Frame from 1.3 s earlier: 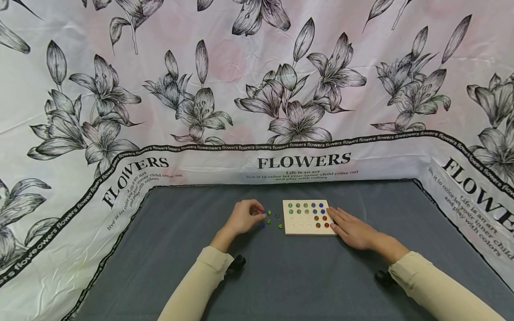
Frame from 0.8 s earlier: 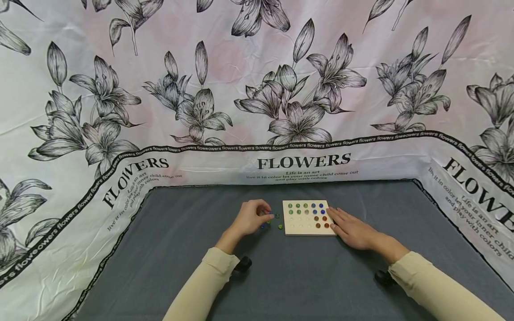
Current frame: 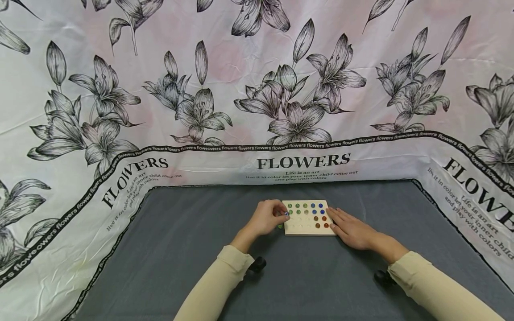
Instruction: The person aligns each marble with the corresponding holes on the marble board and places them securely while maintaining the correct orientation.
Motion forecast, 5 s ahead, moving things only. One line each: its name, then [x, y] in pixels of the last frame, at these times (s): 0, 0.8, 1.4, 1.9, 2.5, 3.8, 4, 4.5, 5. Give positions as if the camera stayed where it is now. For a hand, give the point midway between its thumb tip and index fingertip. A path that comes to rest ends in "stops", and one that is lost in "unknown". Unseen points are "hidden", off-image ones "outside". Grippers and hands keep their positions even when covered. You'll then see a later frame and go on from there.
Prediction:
blue glass marble: [287, 214] [303, 218] [308, 217] stops
left hand: [292, 214] [308, 218] [312, 218] [311, 216] [303, 210] [267, 218] [266, 219] [268, 224] [268, 224]

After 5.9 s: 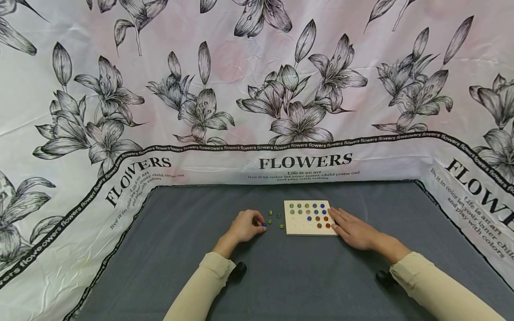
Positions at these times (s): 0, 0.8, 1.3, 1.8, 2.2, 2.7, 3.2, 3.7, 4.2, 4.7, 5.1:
blue glass marble: [264, 225] [268, 222] [276, 220] [283, 219] [287, 219] [295, 220] [303, 222] [309, 224] stops
left hand: [270, 226] [273, 222] [281, 220] [287, 219] [293, 220] [300, 221] [308, 223] [313, 225] [314, 225] [314, 224] [304, 217]

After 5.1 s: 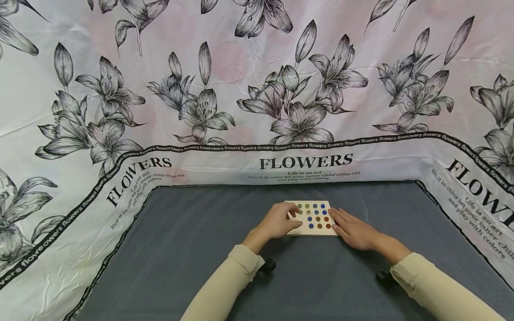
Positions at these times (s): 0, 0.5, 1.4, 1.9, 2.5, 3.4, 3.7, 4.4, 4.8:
yellow-green glass marble: [271, 212] [271, 212] [270, 212] [270, 212] [268, 211] [269, 211] [272, 212] [285, 215] [293, 216]
left hand: [304, 217] [276, 210] [275, 210] [275, 213] [272, 211] [274, 211] [277, 212] [290, 215] [298, 217]

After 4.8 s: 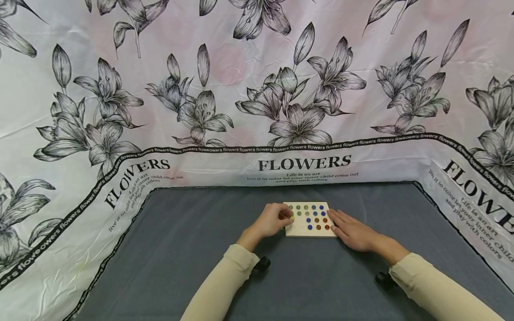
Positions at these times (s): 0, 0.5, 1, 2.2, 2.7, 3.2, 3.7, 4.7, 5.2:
yellow-green glass marble: [268, 223] [268, 223] [268, 223] [268, 223] [268, 223] [267, 222] [269, 223] [274, 220] [280, 219]
left hand: [297, 218] [304, 219] [305, 218] [275, 213] [272, 219] [273, 222] [274, 223] [278, 221] [286, 219]

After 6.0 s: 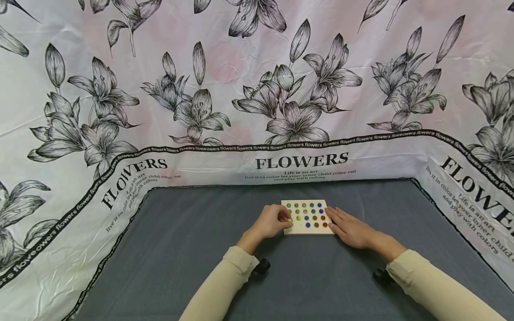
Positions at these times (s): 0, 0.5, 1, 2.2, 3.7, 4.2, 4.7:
yellow-green glass marble: [290, 220] [296, 223] stops
left hand: [295, 221] [301, 224] [304, 225] [289, 216] [279, 214] stops

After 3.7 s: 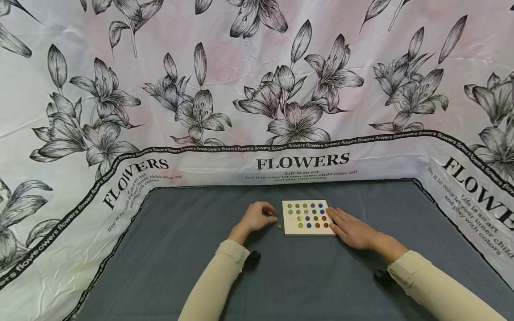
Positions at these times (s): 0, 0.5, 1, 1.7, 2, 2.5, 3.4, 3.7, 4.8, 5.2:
clear greenish glass marble: [275, 215] [277, 214] [276, 214] [277, 212] [283, 214] [289, 216] stops
left hand: [280, 215] [282, 215] [280, 215] [282, 212] [288, 213] [294, 215] [294, 213] [286, 213] [284, 226] [285, 226]

